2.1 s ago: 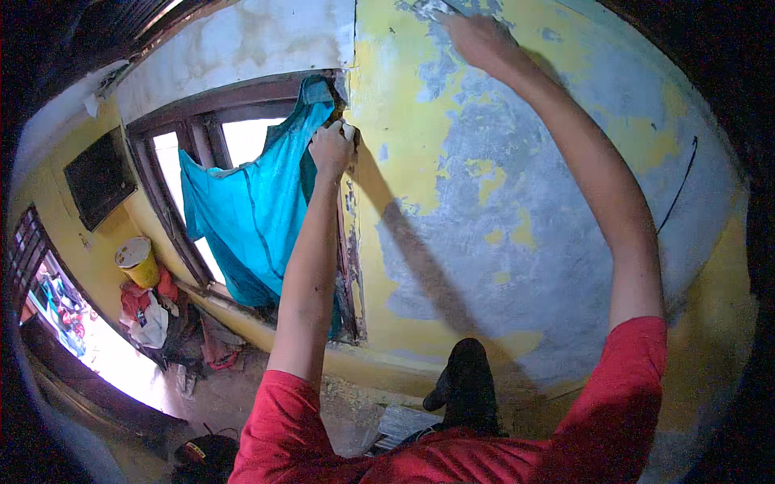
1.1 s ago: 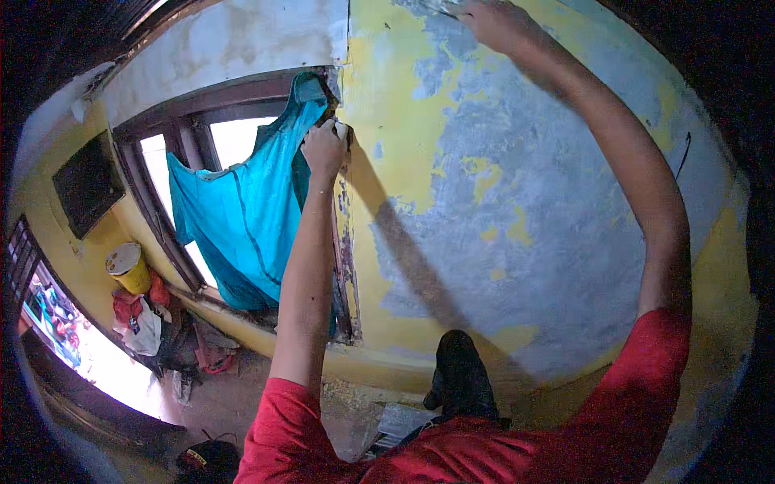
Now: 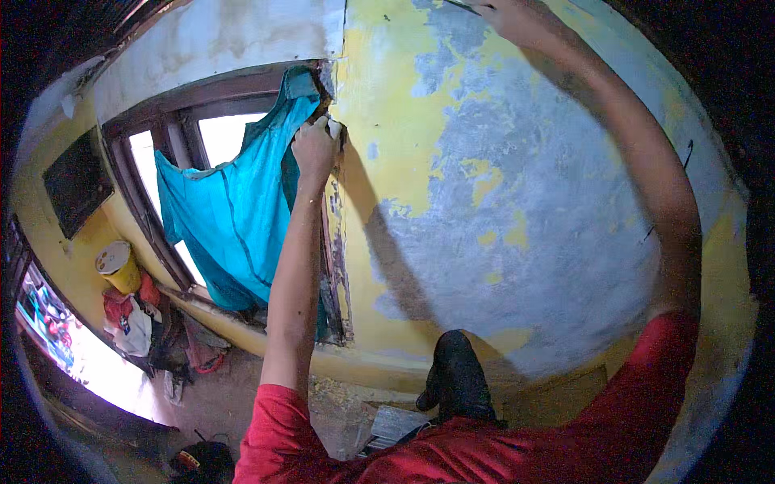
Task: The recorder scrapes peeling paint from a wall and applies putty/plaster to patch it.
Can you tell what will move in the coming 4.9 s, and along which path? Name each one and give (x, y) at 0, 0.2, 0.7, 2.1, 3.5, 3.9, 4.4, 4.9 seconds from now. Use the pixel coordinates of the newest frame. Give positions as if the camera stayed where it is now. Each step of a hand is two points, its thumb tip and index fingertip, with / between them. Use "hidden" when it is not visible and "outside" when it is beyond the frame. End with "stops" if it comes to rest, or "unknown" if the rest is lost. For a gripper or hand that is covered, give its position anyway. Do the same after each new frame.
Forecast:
metal paint scraper: (464, 5) hidden hidden (407, 62) (420, 101) (420, 121) (475, 108) (467, 99)
left hand: (345, 121)/(335, 119) (341, 125)/(331, 121) (359, 321)/(365, 324) (342, 403)/(343, 410) (348, 424)/(352, 425) (339, 410)/(343, 414) (344, 414)/(348, 418) unknown
right hand: (490, 5)/(488, 2) outside (459, 7)/(465, 4) (444, 72)/(439, 72) (447, 120)/(443, 113) (441, 142)/(438, 136) (498, 145)/(483, 125) (481, 133)/(471, 112)

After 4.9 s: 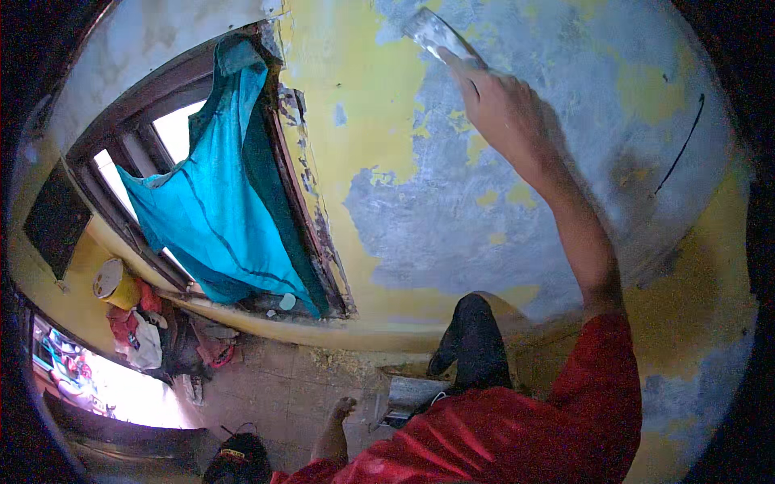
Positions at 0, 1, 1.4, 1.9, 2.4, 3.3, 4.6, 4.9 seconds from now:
metal paint scraper: (441, 40) (460, 25) (460, 50) (453, 53) (442, 44) (509, 7) (482, 13) (485, 37)
right hand: (464, 79)/(448, 56) (471, 55)/(459, 32) (470, 80)/(462, 52) (467, 91)/(456, 63) (457, 95)/(455, 77) (516, 76)/(513, 49) (491, 46)/(490, 17) (490, 80)/(493, 49)

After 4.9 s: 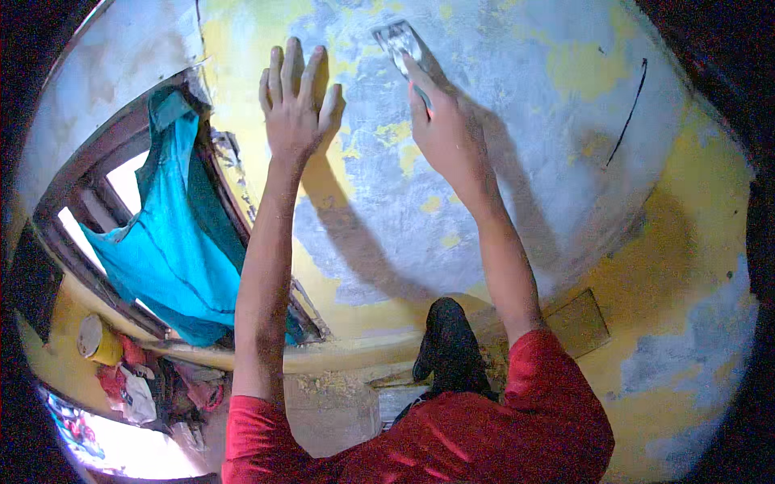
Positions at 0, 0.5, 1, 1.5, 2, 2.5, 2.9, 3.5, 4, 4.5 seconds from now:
metal paint scraper: (402, 47) (426, 20) (463, 55) (462, 38) (454, 23) outside outside outside (333, 317) (339, 440)
right hand: (412, 90)/(412, 58) (428, 69)/(432, 41) (462, 85)/(465, 61) (461, 73)/(462, 49) (461, 55)/(458, 28) (444, 25)/(438, 1) (425, 26)/(420, 1) (417, 19)/(414, 2) (358, 332)/(354, 298) (358, 370)/(345, 355)

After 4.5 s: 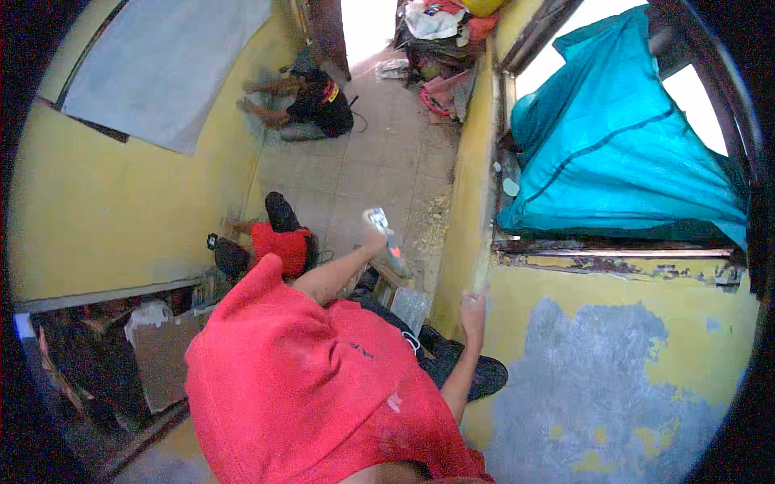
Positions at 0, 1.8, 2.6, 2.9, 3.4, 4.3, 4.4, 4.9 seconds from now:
metal paint scraper: (384, 232) (296, 224) (289, 185) (280, 173) (297, 177) (304, 174) (304, 174) hidden
pale piece of sandpaper: hidden hidden hidden hidden hidden (308, 185) (284, 175) (378, 218)
left hand: (386, 229)/(372, 215) (297, 210)/(297, 211) (288, 178)/(292, 180) (281, 169)/(285, 172) (288, 173)/(290, 178) (307, 186)/(307, 185) (284, 176)/(283, 178) (380, 224)/(375, 206)
right hand: (461, 292)/(480, 282) (452, 315)/(459, 307) (459, 346)/(461, 341) (456, 352)/(457, 347) (457, 356)/(459, 352) (456, 349)/(457, 344) (445, 343)/(446, 338) (456, 313)/(458, 309)

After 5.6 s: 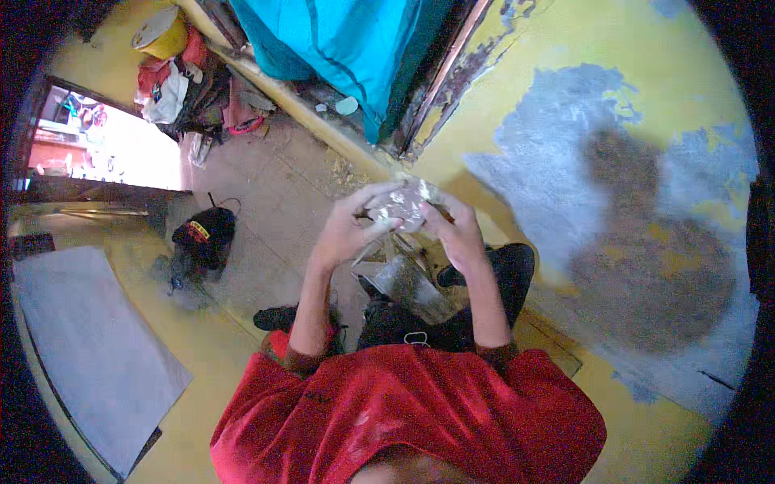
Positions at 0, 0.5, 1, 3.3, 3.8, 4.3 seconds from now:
pale piece of sandpaper: (404, 204) (680, 216) hidden (701, 152) hidden hidden
left hand: (396, 221)/(394, 180) (497, 163)/(505, 145) unknown
right hand: (422, 206)/(417, 195) (673, 227)/(677, 219) unknown

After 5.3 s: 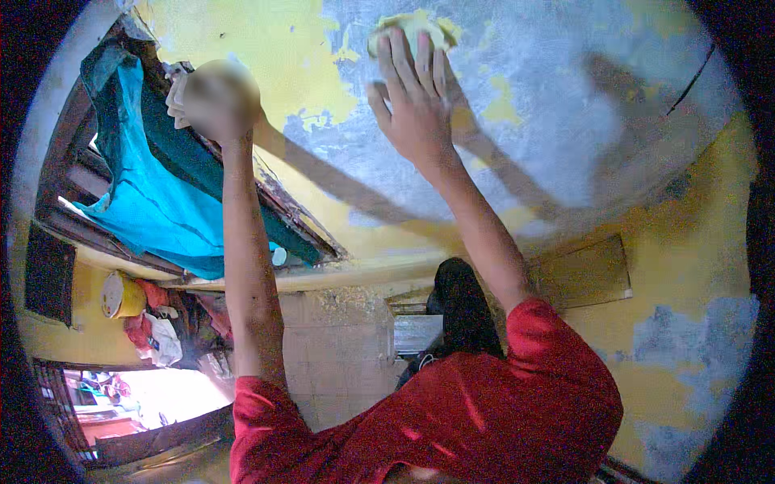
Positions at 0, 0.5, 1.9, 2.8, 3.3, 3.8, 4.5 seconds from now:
pale piece of sandpaper: (412, 35) (411, 50) (415, 19) (387, 47) (395, 27) (391, 31) (424, 35)
left hand: (212, 69)/(192, 77) (260, 34)/(223, 36) (280, 27)/(255, 17) (282, 31)/(256, 19) (284, 28)/(260, 18) stops
right hand: (366, 85)/(383, 36) (364, 106)/(378, 53) (356, 67)/(385, 19) (345, 88)/(367, 35) (343, 79)/(371, 29) (339, 78)/(370, 23) (367, 77)/(405, 31)

